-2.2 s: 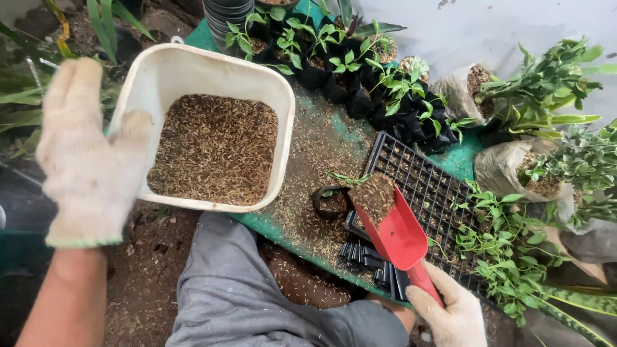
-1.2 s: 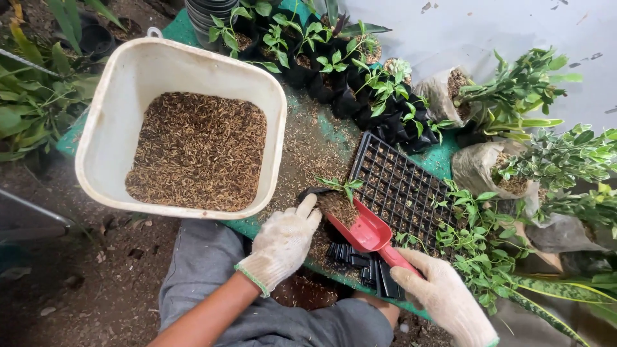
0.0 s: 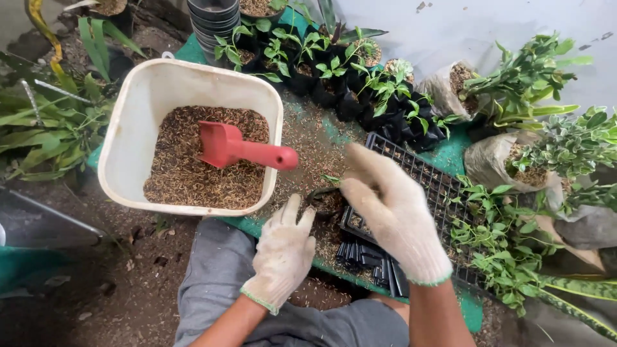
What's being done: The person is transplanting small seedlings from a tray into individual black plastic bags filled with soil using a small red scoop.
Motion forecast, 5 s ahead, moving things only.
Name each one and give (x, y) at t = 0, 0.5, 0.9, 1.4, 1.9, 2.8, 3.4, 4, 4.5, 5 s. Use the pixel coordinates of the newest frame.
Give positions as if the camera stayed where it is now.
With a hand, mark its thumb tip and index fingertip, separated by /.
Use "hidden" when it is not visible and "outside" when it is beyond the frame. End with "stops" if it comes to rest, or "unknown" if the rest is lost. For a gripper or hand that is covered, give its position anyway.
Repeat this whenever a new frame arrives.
black plastic bag with leafy seedling: (325, 202) (333, 200) (329, 201) (329, 202) (330, 202) (328, 202) (327, 202) (327, 201) (327, 201) (329, 151)
left hand: (309, 241)/(310, 212) (326, 228)/(321, 206) (328, 226)/(320, 203) (323, 226)/(316, 199) (323, 225)/(319, 200) (325, 220)/(315, 196) (320, 225)/(319, 202) (317, 217)/(317, 198) (313, 224)/(313, 194) (317, 184)/(304, 157)
right hand: (347, 182)/(354, 140) (340, 227)/(332, 205) (340, 222)/(332, 201) (331, 225)/(326, 200) (329, 227)/(323, 205) (334, 220)/(334, 219) (329, 223)/(327, 211) (331, 215)/(332, 210) (326, 212)/(324, 205) (340, 161)/(339, 154)

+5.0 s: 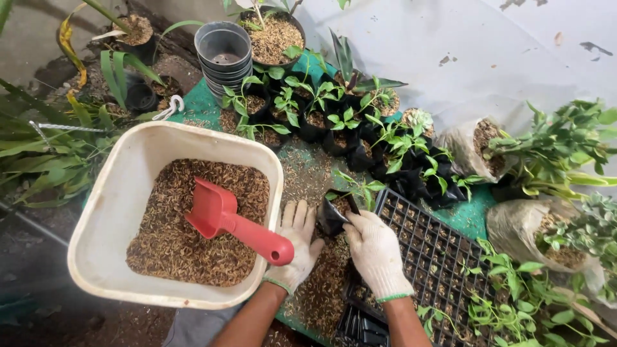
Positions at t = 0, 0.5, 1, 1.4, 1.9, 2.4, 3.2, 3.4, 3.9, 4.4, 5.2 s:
black plastic bag with leafy seedling: (336, 213) (301, 145) (304, 151) stops
small black plastic bag: hidden hidden hidden hidden hidden hidden hidden outside outside (396, 346) (352, 325)
left hand: (322, 240)/(310, 209) (323, 242)/(313, 211) (324, 241)/(312, 209) (324, 240)/(312, 208) (347, 271)/(335, 241) (319, 236)/(341, 241) (355, 313)/(343, 284) (360, 320)/(348, 292) outside/(370, 316) outside/(393, 325) outside/(356, 301)
right hand: (348, 225)/(347, 214) (308, 159)/(307, 147) (337, 242)/(348, 225) (301, 312)/(308, 290) outside/(351, 318) (359, 274)/(352, 274) outside outside outside outside (380, 341)/(373, 319)

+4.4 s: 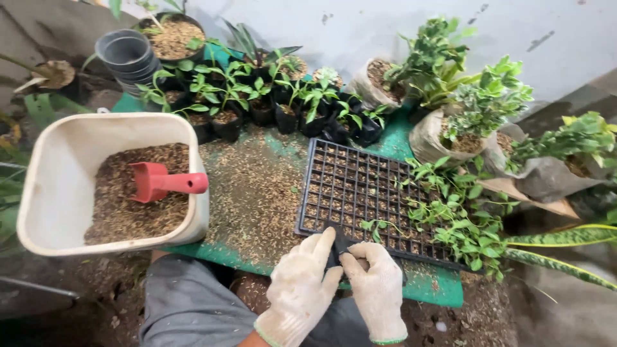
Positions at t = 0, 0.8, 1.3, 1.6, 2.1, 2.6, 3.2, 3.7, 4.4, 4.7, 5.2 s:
small black plastic bag: (336, 245) (298, 241) (294, 257) (295, 249) (301, 259) (291, 257) (280, 255) (241, 263) (99, 236) (115, 221) (113, 204)
left hand: (338, 272)/(328, 229) (310, 264)/(293, 219) (308, 288)/(287, 222) (276, 261)/(291, 219) (288, 241)/(291, 217) (265, 234)/(266, 206) (273, 275)/(260, 226) (231, 254)/(209, 240) (135, 236)/(1, 234) (140, 225)/(58, 207) (121, 215)/(49, 175)
right hand: (348, 258)/(347, 257) (321, 243)/(314, 231) (301, 251)/(299, 247) (298, 253)/(297, 250) (313, 263)/(310, 246) (286, 265)/(290, 260) (275, 269)/(293, 265) (256, 270)/(262, 262) (152, 232)/(129, 186) (127, 236)/(109, 210) (139, 231)/(131, 191)

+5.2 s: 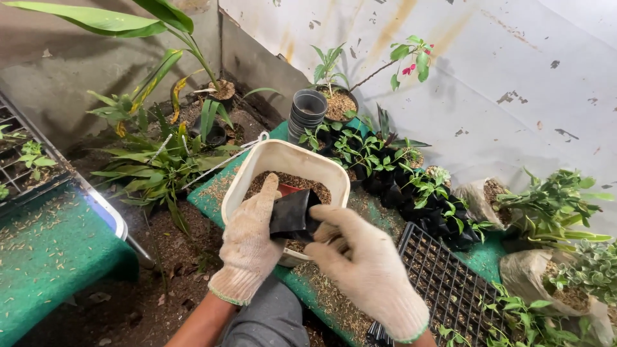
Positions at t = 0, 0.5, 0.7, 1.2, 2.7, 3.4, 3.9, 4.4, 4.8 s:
red plastic scoop: (288, 191) (295, 207) (313, 206) (369, 246) (336, 256) (358, 219) (371, 202) (360, 202) (351, 188)
white square bucket of soil: (285, 198) (285, 198) (285, 198) (331, 224) (327, 222) (288, 202) stops
small black plastic bag: (294, 216) (252, 148) (274, 166) (350, 214) (368, 213) (269, 168) (299, 181) (303, 193) (298, 191)
left hand: (277, 223)/(269, 179) (271, 165)/(256, 135) (266, 184)/(266, 136) (310, 223)/(339, 173) (326, 232)/(352, 178) (243, 196)/(270, 144) (274, 203)/(300, 171) (303, 218)/(313, 176) (312, 216)/(312, 164)
right hand: (317, 246)/(318, 214) (311, 227)/(326, 220) (342, 231)/(345, 222) (387, 268)/(388, 260) (343, 269)/(351, 270) (375, 250)/(374, 246) (386, 239)/(398, 240) (379, 228)/(387, 225) (377, 198)/(378, 198)

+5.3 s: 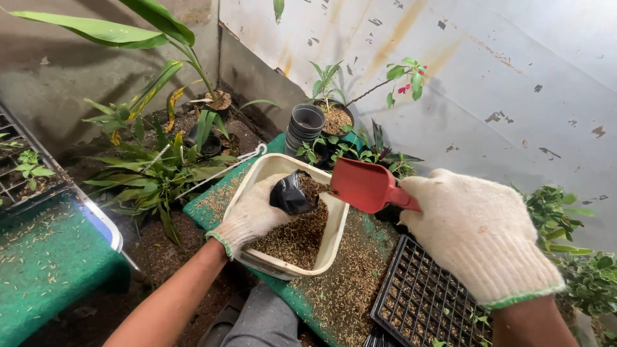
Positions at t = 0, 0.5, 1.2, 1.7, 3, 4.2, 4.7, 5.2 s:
red plastic scoop: (371, 188) (301, 220) stops
small black plastic bag: (293, 194) (290, 186) (286, 216) (304, 218) (361, 306) (360, 300) (359, 305) (359, 305)
small green seedling: outside outside outside outside outside outside outside (476, 333)
left hand: (303, 218)/(299, 177) (302, 212)/(291, 176) (296, 195)/(278, 181) (302, 174)/(305, 164) (358, 292)/(361, 270) (360, 286)/(360, 269) (371, 290)/(360, 267) (359, 293)/(354, 271)
right hand: (402, 210)/(399, 201) (316, 211)/(313, 180) (307, 236)/(299, 236) (332, 218)/(321, 215) (360, 333)/(364, 317) (359, 320)/(358, 307) outside outside/(463, 344)

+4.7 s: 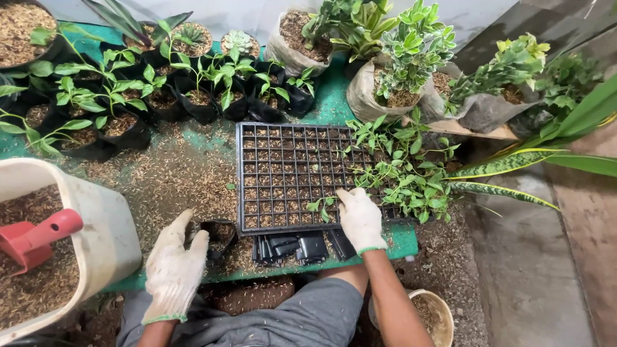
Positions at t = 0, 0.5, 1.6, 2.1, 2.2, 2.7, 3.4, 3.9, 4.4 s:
red plastic scoop: (34, 241) (34, 241) (34, 241) (34, 241) (34, 241) (34, 241) (79, 237) (173, 270) (163, 256)
white square bucket of soil: (56, 246) (56, 246) (56, 246) (56, 246) (56, 246) (56, 246) (103, 254) (111, 258) (122, 247)
small black plastic bag: (218, 240) (218, 240) (214, 239) (210, 246) (213, 247) (143, 271) stops
small green seedling: (321, 206) (326, 186) (210, 227) (196, 236) stops
left hand: (200, 233)/(187, 210) (194, 242)/(183, 218) (223, 281)/(215, 252) (220, 279)/(214, 254) (219, 279)/(213, 254) outside outside (49, 311)/(33, 268) (42, 292)/(26, 239)
right hand: (344, 204)/(339, 194) (328, 204)/(325, 199) (225, 234)/(228, 232) (229, 239)/(230, 222) (238, 234)/(236, 219) (199, 231)/(202, 206) (138, 225)/(121, 217) (201, 289)/(204, 277) (189, 273)/(199, 271)

